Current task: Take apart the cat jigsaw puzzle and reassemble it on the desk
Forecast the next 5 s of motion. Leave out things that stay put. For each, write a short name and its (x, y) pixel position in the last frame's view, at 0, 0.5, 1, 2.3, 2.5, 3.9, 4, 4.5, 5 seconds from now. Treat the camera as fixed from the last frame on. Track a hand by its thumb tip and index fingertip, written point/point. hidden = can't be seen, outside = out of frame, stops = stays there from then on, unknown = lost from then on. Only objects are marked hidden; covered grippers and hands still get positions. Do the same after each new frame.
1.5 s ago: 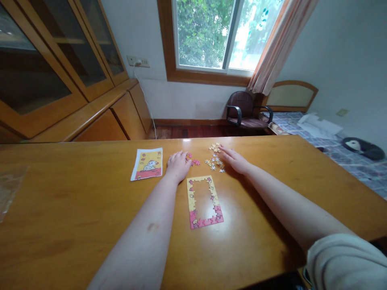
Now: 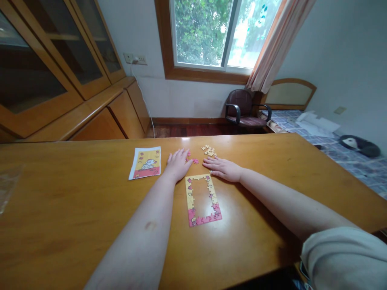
pile of white patterned puzzle pieces: (212, 167) (218, 170) (223, 167) (232, 163) hidden (239, 166) (239, 165) (228, 157) (227, 155)
left hand: (192, 160)/(188, 151) (191, 160)/(194, 153) (190, 160)/(195, 158) (208, 171)/(203, 159) (214, 174)/(212, 163) (192, 155)/(196, 155) stops
right hand: (211, 174)/(202, 165) (225, 183)/(218, 167) (225, 184)/(217, 169) (224, 181)/(220, 165) (226, 178)/(222, 163) (241, 182)/(238, 165) (241, 178)/(241, 162) (225, 164)/(220, 154) (209, 153)/(211, 140)

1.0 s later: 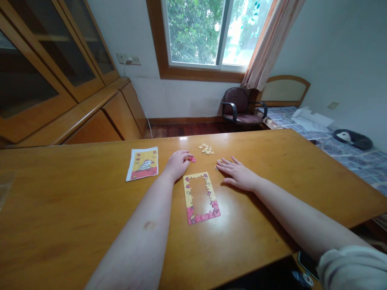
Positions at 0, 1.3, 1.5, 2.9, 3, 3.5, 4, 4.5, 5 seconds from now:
pile of white patterned puzzle pieces: (221, 165) (229, 160) hidden (236, 163) (236, 162) (225, 154) (224, 153) (222, 152) (216, 149)
left hand: (188, 160)/(193, 157) (205, 169)/(200, 158) (211, 172)/(210, 161) (189, 154)/(193, 154) (189, 154)/(193, 154) (190, 154)/(194, 154) (190, 155)/(194, 155) (179, 147)/(185, 148) (174, 147)/(179, 147)
right hand: (222, 181)/(215, 167) (221, 179)/(217, 163) (223, 176)/(219, 161) (238, 179)/(236, 162) (238, 175)/(238, 159) (222, 162)/(218, 152) (206, 151)/(208, 139) (184, 159)/(187, 146) (206, 154)/(207, 140)

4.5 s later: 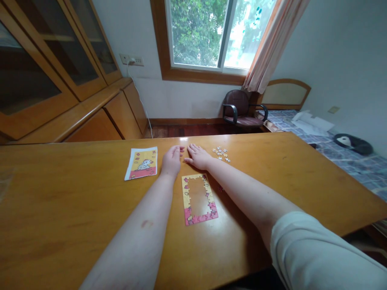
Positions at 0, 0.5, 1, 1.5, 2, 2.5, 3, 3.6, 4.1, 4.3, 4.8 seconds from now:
pile of white patterned puzzle pieces: (221, 153) (216, 150) (210, 148) (213, 149) stops
left hand: (179, 148)/(184, 148) (173, 147)/(179, 148) (175, 148)/(180, 149) (177, 149)/(180, 150) (176, 148)/(181, 150) (192, 152)/(199, 152) (231, 258)/(226, 223) (231, 252)/(225, 218) (228, 246)/(220, 215) (229, 246)/(221, 215) (233, 251)/(226, 220)
right hand: (183, 159)/(187, 147) (205, 155)/(206, 141) (205, 150)/(204, 146) (213, 144)/(212, 142) (235, 164)/(235, 163) (230, 182)/(225, 182) (229, 192)/(227, 191) (233, 184)/(228, 183) (243, 183)/(235, 183) (242, 183)/(234, 184) (235, 186)/(223, 187)

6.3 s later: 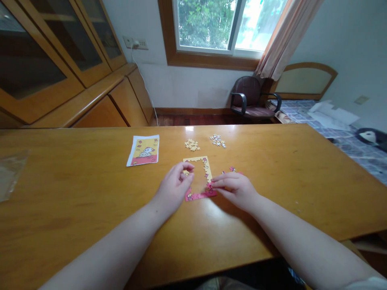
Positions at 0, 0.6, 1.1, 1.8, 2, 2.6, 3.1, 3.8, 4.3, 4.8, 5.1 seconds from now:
pink puzzle piece: (210, 186) (197, 189) (194, 192) (193, 191) (195, 192) (195, 192) (195, 192) hidden hidden hidden hidden
pink puzzle piece: hidden (241, 175) (241, 175) (241, 175) (240, 175) (240, 174) (237, 173) (206, 182) (204, 185) (200, 192) (200, 192)
left hand: (193, 176)/(194, 171) (191, 195)/(188, 185) (190, 186)/(188, 184) (190, 186)/(190, 185) (190, 189)/(194, 193) (189, 185)/(194, 189) (190, 185)/(195, 189) (202, 187)/(202, 184) (201, 188)/(203, 184) (191, 185)/(190, 188) (191, 186)/(188, 188)
right hand: (215, 189)/(210, 189) (199, 192)/(197, 191) (197, 195)/(195, 194) (197, 196)/(194, 194) (213, 179)/(210, 176) (241, 175)/(241, 176) (238, 177)/(235, 174) (205, 186)/(204, 180) (208, 189)/(204, 189) (202, 195)/(198, 195) (203, 194)/(199, 195)

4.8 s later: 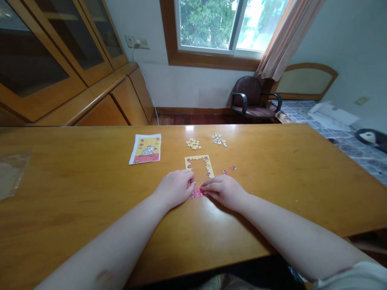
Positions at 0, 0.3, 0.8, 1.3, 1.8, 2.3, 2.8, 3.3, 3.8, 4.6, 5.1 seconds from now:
pink puzzle piece: hidden hidden hidden (231, 179) (230, 179) (207, 188) stops
left hand: (193, 183)/(191, 186) (192, 184)/(190, 186) (198, 188)/(199, 189) (199, 190)/(203, 193) (198, 189)/(202, 191) (200, 190)/(200, 192) (200, 191)/(198, 193) (202, 193)/(208, 192) (200, 190)/(206, 189) (191, 175)/(194, 176) (190, 172)/(192, 174)
right hand: (204, 193)/(200, 193) (204, 192)/(200, 193) (221, 173)/(216, 173) (233, 178)/(230, 179) (235, 181)/(230, 184) (211, 188)/(207, 189) (207, 189)/(204, 190) (218, 191)/(213, 192) (230, 171)/(228, 173) (225, 182)/(221, 182) (225, 183)/(222, 183)

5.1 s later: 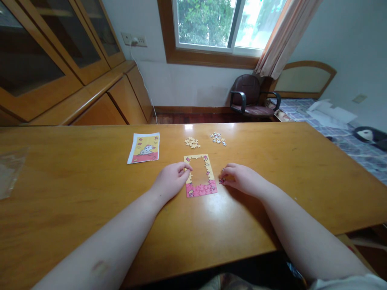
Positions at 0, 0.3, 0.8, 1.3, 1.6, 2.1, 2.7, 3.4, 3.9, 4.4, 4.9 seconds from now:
pink and white puzzle piece: (222, 180) (216, 183) (219, 176) (211, 183) (209, 183) (211, 182) (212, 182) (211, 183) (211, 183) (210, 182) (207, 180)
left hand: (189, 171)/(191, 172) (189, 172)/(192, 173) (191, 174)/(193, 175) (192, 178)/(195, 180) (193, 178)/(194, 180) (193, 178)/(195, 180) (194, 180)/(197, 182) (196, 184)/(200, 186) (198, 188)/(201, 187) stops
right hand: (224, 182)/(221, 181) (220, 184)/(217, 185) (222, 177)/(220, 177) (212, 189)/(210, 186) (215, 186)/(206, 184) (214, 183)/(211, 183) (218, 183)/(213, 183) (212, 182)/(214, 183) (212, 187)/(212, 184) (213, 190)/(211, 189) (212, 191)/(207, 185)

